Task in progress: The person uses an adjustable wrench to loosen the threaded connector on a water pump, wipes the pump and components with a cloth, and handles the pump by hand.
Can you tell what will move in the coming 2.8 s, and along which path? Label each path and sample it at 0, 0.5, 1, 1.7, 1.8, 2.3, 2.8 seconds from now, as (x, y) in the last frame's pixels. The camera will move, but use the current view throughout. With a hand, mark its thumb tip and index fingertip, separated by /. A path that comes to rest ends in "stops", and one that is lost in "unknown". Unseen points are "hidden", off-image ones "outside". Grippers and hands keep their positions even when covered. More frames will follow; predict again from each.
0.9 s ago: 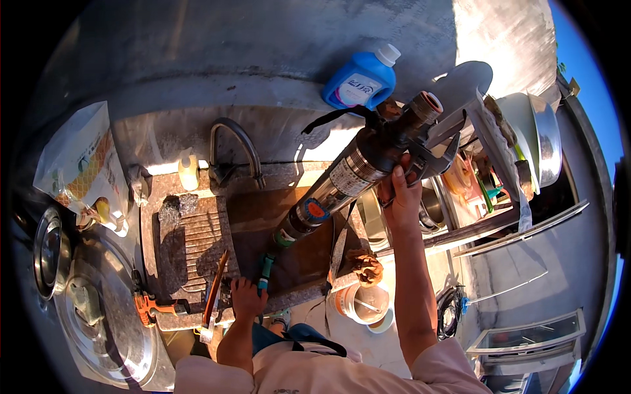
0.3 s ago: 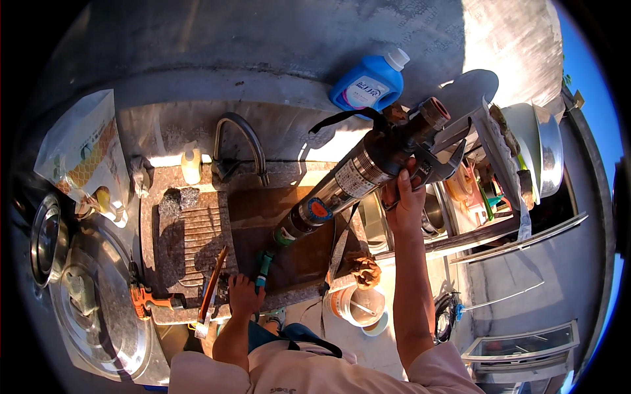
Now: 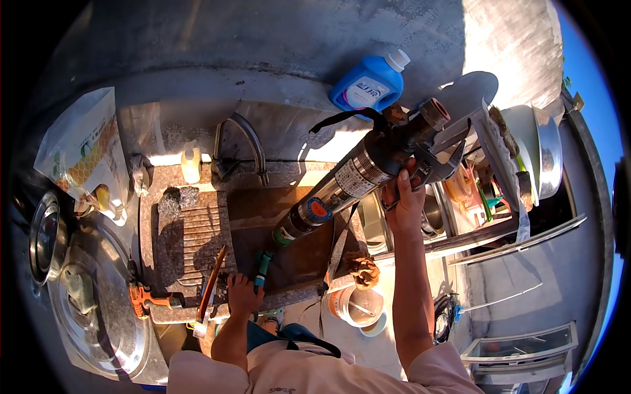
left hand: (260, 287)/(248, 285) (260, 288)/(248, 285) (260, 288)/(248, 286) (260, 287)/(248, 286) (260, 287)/(248, 286) (260, 287)/(248, 284) (259, 287)/(249, 271)

